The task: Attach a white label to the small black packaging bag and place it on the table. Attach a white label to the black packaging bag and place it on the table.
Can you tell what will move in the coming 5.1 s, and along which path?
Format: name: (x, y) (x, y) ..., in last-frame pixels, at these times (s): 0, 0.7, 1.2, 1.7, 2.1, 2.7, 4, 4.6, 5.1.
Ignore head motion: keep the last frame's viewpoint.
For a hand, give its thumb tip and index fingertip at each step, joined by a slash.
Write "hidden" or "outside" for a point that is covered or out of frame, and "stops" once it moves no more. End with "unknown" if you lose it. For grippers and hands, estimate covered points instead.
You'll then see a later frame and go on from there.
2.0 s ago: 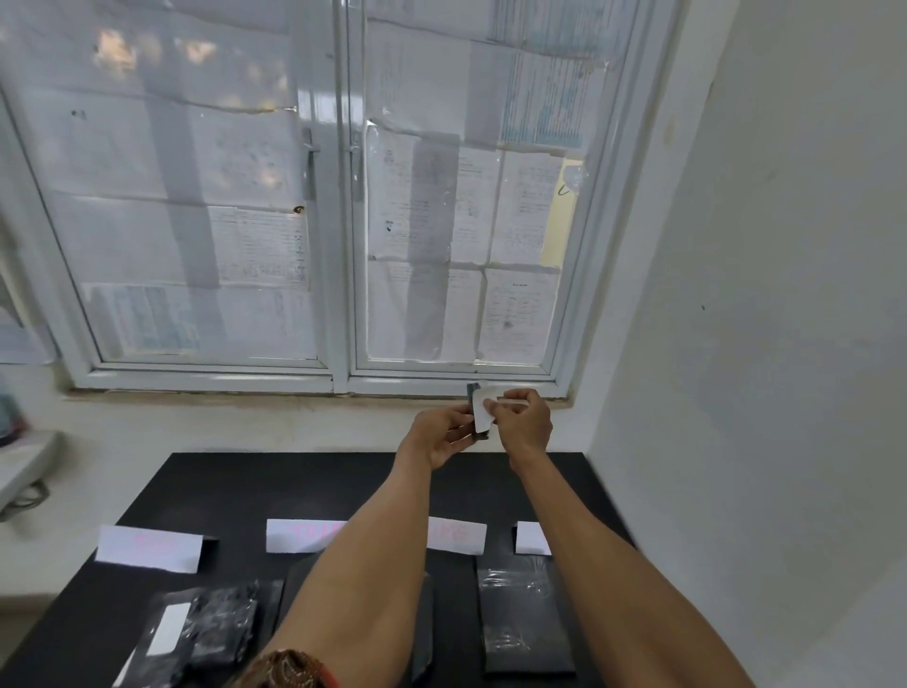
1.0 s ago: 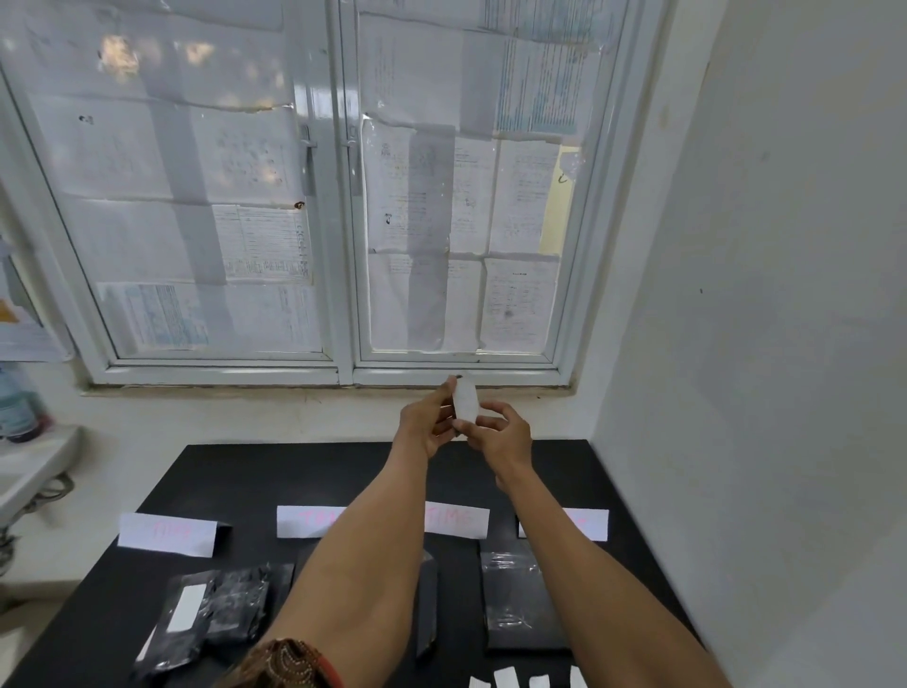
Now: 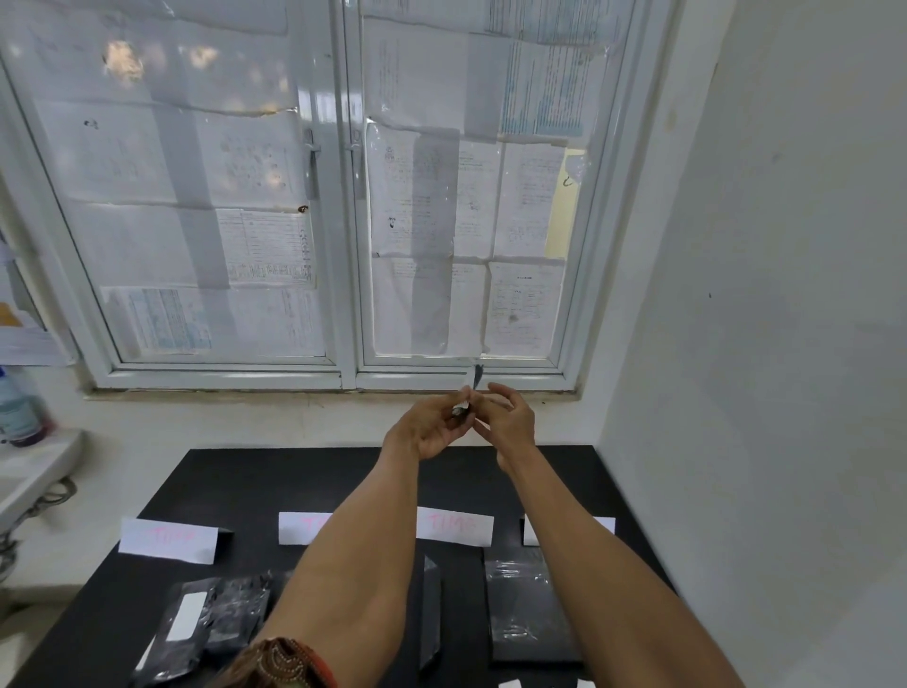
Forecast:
small slim black packaging bag: (471, 392) (470, 397) (456, 400) (432, 426) (351, 563) hidden (270, 627) stops
white label: (469, 382) (468, 391) (453, 396) (431, 420) (349, 562) (269, 626) stops
crinkled black packaging bag: (240, 613) (240, 613) (240, 613) (240, 613) (240, 613) (240, 613) (243, 587) (476, 475) (621, 492)
left hand: (469, 390)/(477, 396) (465, 407)/(466, 390) (445, 405)/(452, 397) (411, 436)/(418, 424) (268, 517)/(275, 515) (168, 548)/(174, 542) (205, 559)/(195, 558) (483, 486)/(474, 487) (629, 506)/(608, 492)
right hand: (471, 394)/(485, 386) (482, 381)/(485, 383) (468, 387)/(475, 386) (421, 424)/(445, 413) (334, 557)/(352, 561) (260, 578)/(279, 573) (253, 593)/(265, 588) (491, 475)/(492, 474) (666, 584)/(671, 585)

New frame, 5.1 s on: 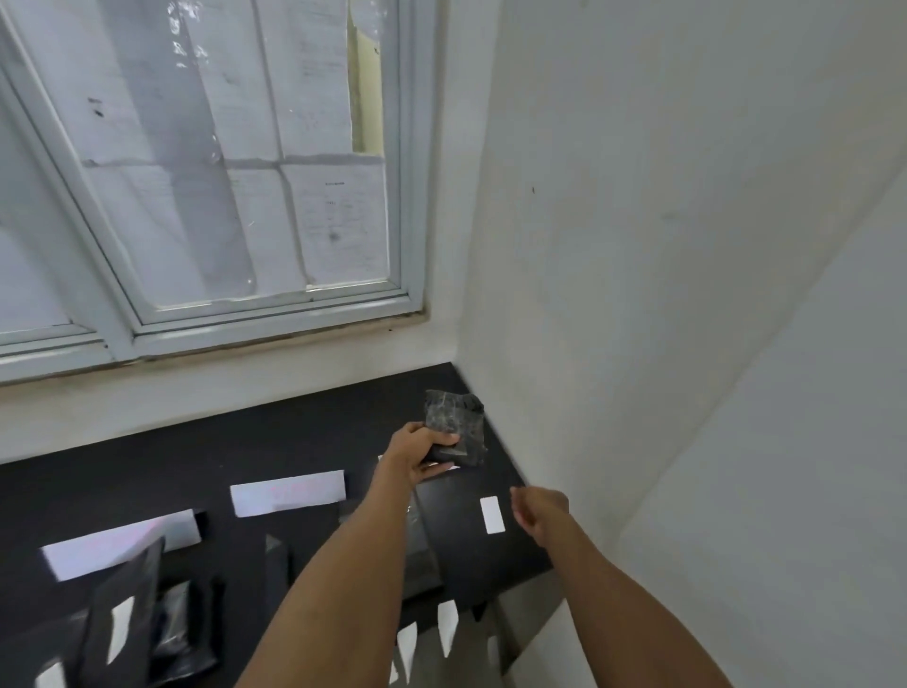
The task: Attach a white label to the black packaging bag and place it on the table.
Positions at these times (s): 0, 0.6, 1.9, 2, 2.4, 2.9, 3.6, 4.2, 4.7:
crinkled black packaging bag: (455, 427) (464, 418) (424, 416) (422, 411) (406, 375) (321, 375) (205, 408) (105, 520) (229, 585)
white label: (492, 515) (494, 510) (484, 484) (474, 451) (408, 367) (329, 370) (212, 403) (115, 513) (230, 582)
left hand: (461, 442)/(443, 429) (470, 429)/(455, 418) (430, 429)/(415, 418) (426, 423)/(410, 412) (400, 381)/(396, 374) (318, 369)/(319, 373) (191, 448)/(193, 399) (32, 550)/(49, 523) outside/(1, 523)
right hand: (506, 500)/(512, 498) (506, 504)/(509, 494) (498, 466)/(491, 468) (490, 433)/(484, 436) (418, 345)/(419, 349) (321, 366)/(336, 354) (223, 379)/(239, 364) (122, 538)/(138, 512) (238, 600)/(244, 582)

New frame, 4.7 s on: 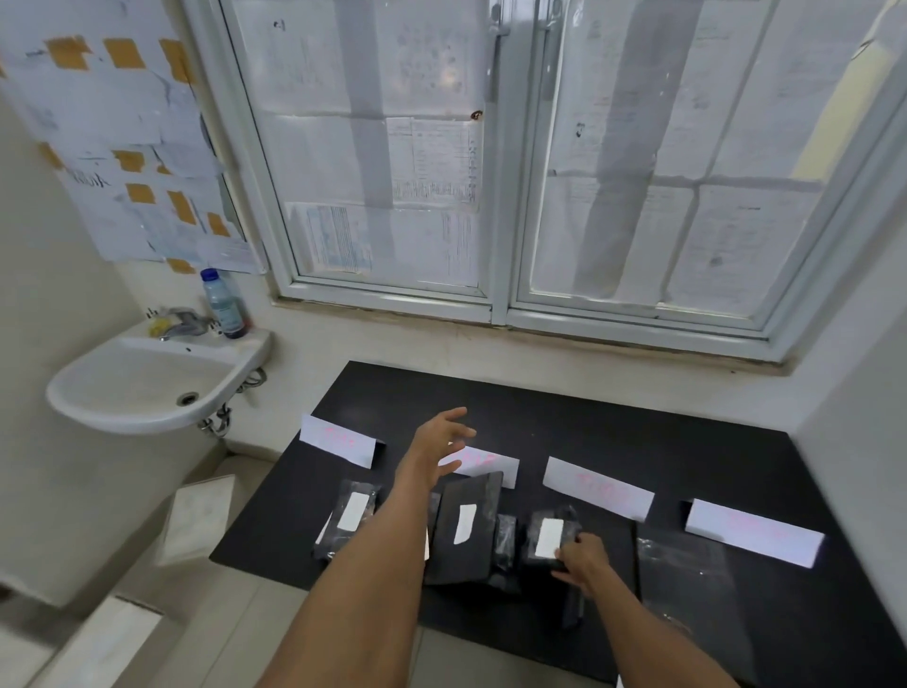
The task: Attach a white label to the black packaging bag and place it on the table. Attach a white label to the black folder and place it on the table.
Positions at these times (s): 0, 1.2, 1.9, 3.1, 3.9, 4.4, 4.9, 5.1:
long narrow black folder: (572, 603) hidden (593, 556) (779, 442) (769, 461) (734, 472) (743, 475) (733, 478)
left hand: (471, 437)/(473, 414) (468, 440)/(474, 424) (464, 449)/(467, 430) (786, 473)/(790, 458) (778, 496)/(779, 479) (743, 504)/(744, 489) (749, 512)/(755, 494) (740, 515)/(743, 497)
right hand: (557, 558)/(558, 545) (562, 603)/(588, 597) (571, 597)/(586, 605) (836, 586)/(842, 596) outside outside outside outside

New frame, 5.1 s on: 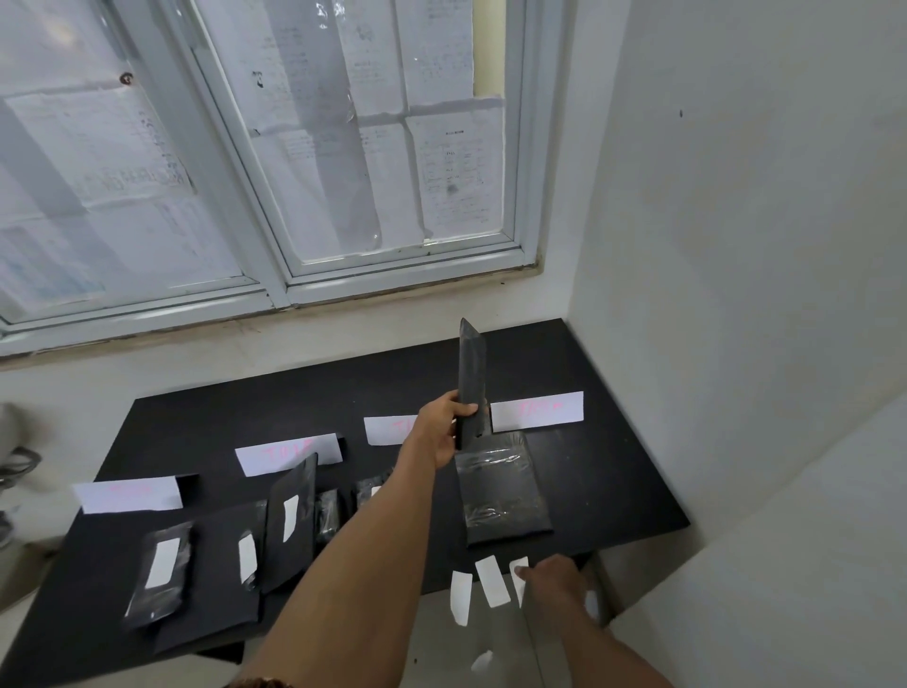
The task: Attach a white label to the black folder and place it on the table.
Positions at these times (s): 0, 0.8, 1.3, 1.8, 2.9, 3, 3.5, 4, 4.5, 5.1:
long narrow black folder: (472, 383) (438, 337) (400, 331) (400, 320) (415, 305) (413, 304) (401, 304) (367, 313) (337, 331) (373, 465)
white label: (519, 577) (455, 342) (395, 331) (396, 317) (412, 301) (412, 300) (402, 301) (359, 304) (330, 319) (370, 460)
left hand: (474, 414)/(480, 396) (427, 366)/(444, 354) (391, 349)/(403, 348) (382, 335)/(398, 339) (392, 317)/(416, 320) (391, 316)/(414, 321) (381, 315)/(403, 323) (337, 309)/(365, 326) (311, 347)/(333, 343) (243, 471)/(243, 470)
right hand: (518, 567)/(532, 584) (450, 328)/(458, 337) (384, 320)/(394, 330) (382, 307)/(395, 317) (403, 277)/(413, 290) (402, 279)/(417, 287) (378, 290)/(401, 286) (349, 322)/(356, 307) (326, 337)/(331, 334) (361, 497)/(364, 488)

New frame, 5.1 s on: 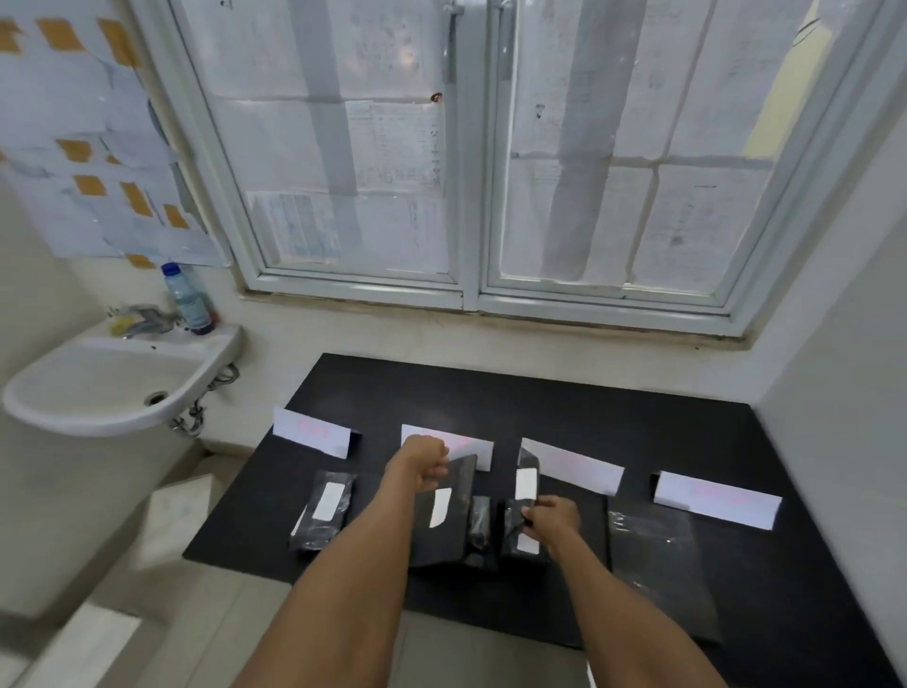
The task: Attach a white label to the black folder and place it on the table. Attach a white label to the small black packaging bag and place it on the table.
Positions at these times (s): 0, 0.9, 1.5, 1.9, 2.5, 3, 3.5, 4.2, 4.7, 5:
small glossy black packaging bag: (479, 522) (469, 515) (472, 513) (524, 429) (649, 453) (658, 648) outside outside outside outside
left hand: (440, 452)/(445, 451) (412, 460)/(415, 461) (403, 467)/(411, 470) (505, 430)/(489, 439) (654, 480)/(635, 465) (646, 687)/(645, 678) outside outside outside outside
right hand: (518, 517)/(523, 509) (461, 535)/(468, 497) (490, 531)/(478, 515) (536, 452)/(526, 438) (692, 510)/(683, 464) outside outside outside outside outside

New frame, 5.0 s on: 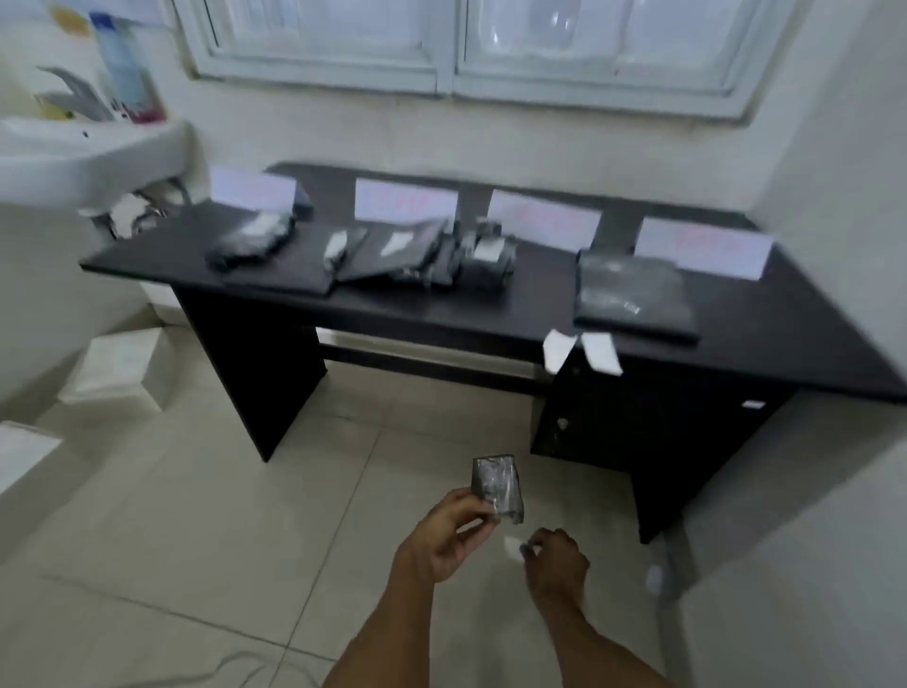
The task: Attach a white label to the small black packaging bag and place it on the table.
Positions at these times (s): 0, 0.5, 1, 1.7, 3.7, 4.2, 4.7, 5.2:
crinkled black packaging bag: (486, 258) (486, 258) (486, 258) (486, 258) (486, 258) (484, 191) (496, 171) (496, 171)
white label: (489, 248) (489, 248) (489, 248) (489, 248) (489, 248) (489, 184) (495, 161) (495, 161)
small glossy black packaging bag: (497, 488) outside outside outside (551, 198) stops
white label: (516, 548) outside outside outside (547, 200) (552, 187) stops
left hand: (492, 514)/(491, 500) outside outside unknown
right hand: (525, 545)/(527, 541) outside outside unknown

